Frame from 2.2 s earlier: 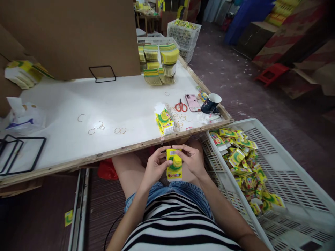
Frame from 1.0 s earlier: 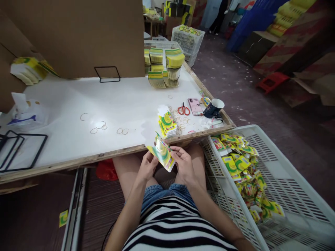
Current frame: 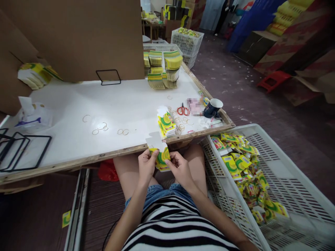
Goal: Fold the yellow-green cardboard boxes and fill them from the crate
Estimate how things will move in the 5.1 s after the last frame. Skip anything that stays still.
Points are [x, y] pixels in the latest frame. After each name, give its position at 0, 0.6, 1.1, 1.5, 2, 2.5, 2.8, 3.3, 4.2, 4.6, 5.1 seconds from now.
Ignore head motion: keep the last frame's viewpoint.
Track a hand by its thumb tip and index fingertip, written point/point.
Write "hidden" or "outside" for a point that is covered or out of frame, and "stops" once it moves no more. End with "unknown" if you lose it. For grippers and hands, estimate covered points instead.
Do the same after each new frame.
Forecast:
yellow-green cardboard box: [161, 155] [168, 161] [173, 167] [171, 163] [173, 164] [245, 162] stops
yellow-green cardboard box: hidden hidden hidden hidden [167, 120] [167, 120] [166, 121] [163, 137] [162, 153] [166, 153] [171, 167]
left hand: [159, 150]/[159, 150] [167, 164]/[163, 149] [172, 168]/[168, 147] [171, 163]/[170, 149] [174, 163]/[171, 148] [168, 157]/[163, 143] [159, 155]/[154, 144] [155, 151]/[154, 140] [160, 150]/[159, 147] [164, 156]/[155, 142] [169, 167]/[166, 154]
right hand: [166, 160]/[167, 160] [173, 156]/[171, 145] [177, 152]/[175, 145] [174, 158]/[172, 149] [177, 154]/[176, 150] [173, 126]/[178, 123] [170, 127]/[174, 123] [172, 138]/[172, 138] [166, 160]/[168, 162] [169, 157]/[173, 142] [175, 154]/[170, 157]

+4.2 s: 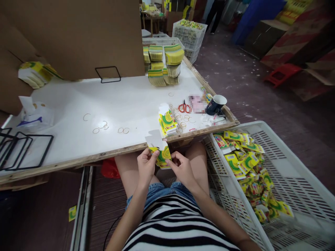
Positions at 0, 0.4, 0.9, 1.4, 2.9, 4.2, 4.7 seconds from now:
yellow-green cardboard box: [162, 153] [166, 153] [171, 168] [171, 167] [210, 140] [249, 168] [249, 168]
yellow-green cardboard box: hidden hidden hidden hidden [166, 119] [161, 156] [162, 155]
left hand: [160, 150]/[159, 147] [164, 156]/[154, 141] [169, 168]/[166, 153] [169, 167]/[163, 151] [162, 152]/[156, 141] [156, 156]/[163, 145] [161, 152]/[160, 147]
right hand: [166, 159]/[169, 162] [169, 157]/[173, 141] [175, 154]/[170, 157] [175, 151]/[175, 140] [221, 148]/[219, 140] [168, 158]/[169, 153] [168, 158]/[169, 160]

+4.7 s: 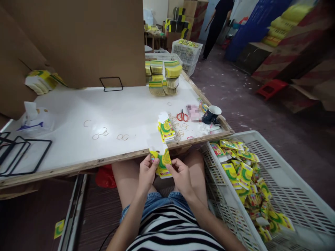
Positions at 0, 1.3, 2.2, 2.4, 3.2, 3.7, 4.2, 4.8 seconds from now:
yellow-green cardboard box: [162, 161] [172, 168] [194, 149] [263, 150] hidden hidden hidden hidden
yellow-green cardboard box: hidden hidden [167, 126] [167, 126] [166, 135] [160, 162] [165, 159] [173, 172]
left hand: [161, 158]/[160, 154] [171, 169]/[168, 155] [170, 162]/[162, 146] [169, 160]/[164, 148] [157, 159]/[155, 149] [159, 163]/[163, 153] [164, 160]/[154, 147] [172, 170]/[166, 150]
right hand: [167, 164]/[168, 167] [182, 155]/[177, 151] [205, 152]/[208, 148] [201, 142]/[201, 139] [174, 139]/[175, 138] [166, 162]/[167, 160] [170, 162]/[172, 156] [178, 159]/[176, 156]

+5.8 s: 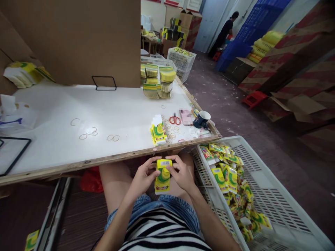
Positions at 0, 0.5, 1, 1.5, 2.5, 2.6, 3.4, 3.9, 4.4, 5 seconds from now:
yellow-green cardboard box: [163, 176] [165, 176] [178, 157] [223, 167] stops
yellow-green cardboard box: hidden hidden [158, 130] [158, 131] [157, 130] [160, 129] [149, 160] [156, 164] [162, 176] [162, 173]
left hand: [163, 171]/[163, 158] [165, 172]/[164, 159] [159, 162]/[159, 152] [154, 164]/[156, 157] [150, 161]/[151, 156] [149, 159]/[149, 155] [147, 157]/[150, 153] [155, 164]/[148, 147] [159, 173]/[156, 163] [161, 168]/[160, 158]
right hand: [166, 167]/[166, 160] [172, 162]/[169, 161] [195, 158]/[195, 154] [160, 136]/[165, 132] [164, 133]/[167, 134] [166, 133]/[168, 135] [154, 162]/[156, 162] [160, 162]/[163, 147] [166, 162]/[160, 164] [165, 165]/[163, 157]

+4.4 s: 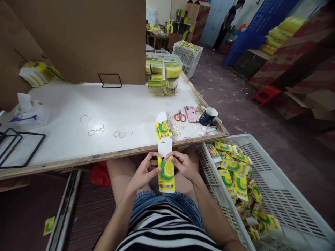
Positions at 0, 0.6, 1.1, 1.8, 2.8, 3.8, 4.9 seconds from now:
yellow-green cardboard box: [166, 172] [167, 169] [167, 168] [229, 148] hidden hidden hidden
yellow-green cardboard box: hidden hidden [164, 127] [164, 127] [170, 128] [166, 157] [169, 174]
left hand: [163, 169]/[161, 159] [166, 165]/[165, 155] [165, 164]/[164, 153] [158, 156]/[155, 145] [154, 153]/[153, 147] [164, 153]/[166, 149] [167, 173]/[163, 150]
right hand: [170, 158]/[165, 161] [170, 162]/[167, 153] [167, 162]/[167, 151] [197, 149]/[199, 147] [176, 135]/[177, 135] [167, 157]/[168, 159] [174, 161]/[172, 164]

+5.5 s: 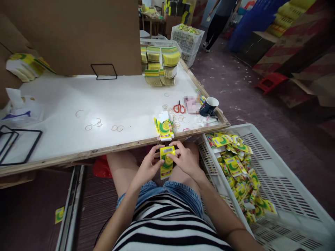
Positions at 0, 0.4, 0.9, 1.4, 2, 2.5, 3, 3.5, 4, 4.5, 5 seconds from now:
yellow-green cardboard box: [167, 161] [173, 163] [243, 147] hidden hidden hidden hidden hidden hidden hidden hidden
stack of flat yellow-green boxes: [164, 128] [164, 128] [164, 127] [165, 128] [155, 142] [146, 144] [134, 146] [137, 144] [142, 148] [134, 148] [164, 160]
left hand: [166, 160]/[165, 147] [173, 162]/[172, 149] [168, 142]/[164, 127] [163, 138]/[160, 128] [155, 144]/[154, 141] [149, 147]/[144, 141] [136, 153]/[136, 145] [134, 147]/[134, 143] [140, 145]/[139, 142] [131, 148]/[135, 148] [156, 161]/[161, 155]
right hand: [169, 154]/[169, 147] [178, 152]/[175, 149] [211, 152]/[207, 150] [168, 135]/[167, 143] [164, 155]/[163, 159] [163, 154]/[162, 162] [153, 165]/[154, 161] [160, 157]/[159, 156] [160, 156]/[157, 160] [177, 142]/[176, 147] [176, 144]/[173, 146]

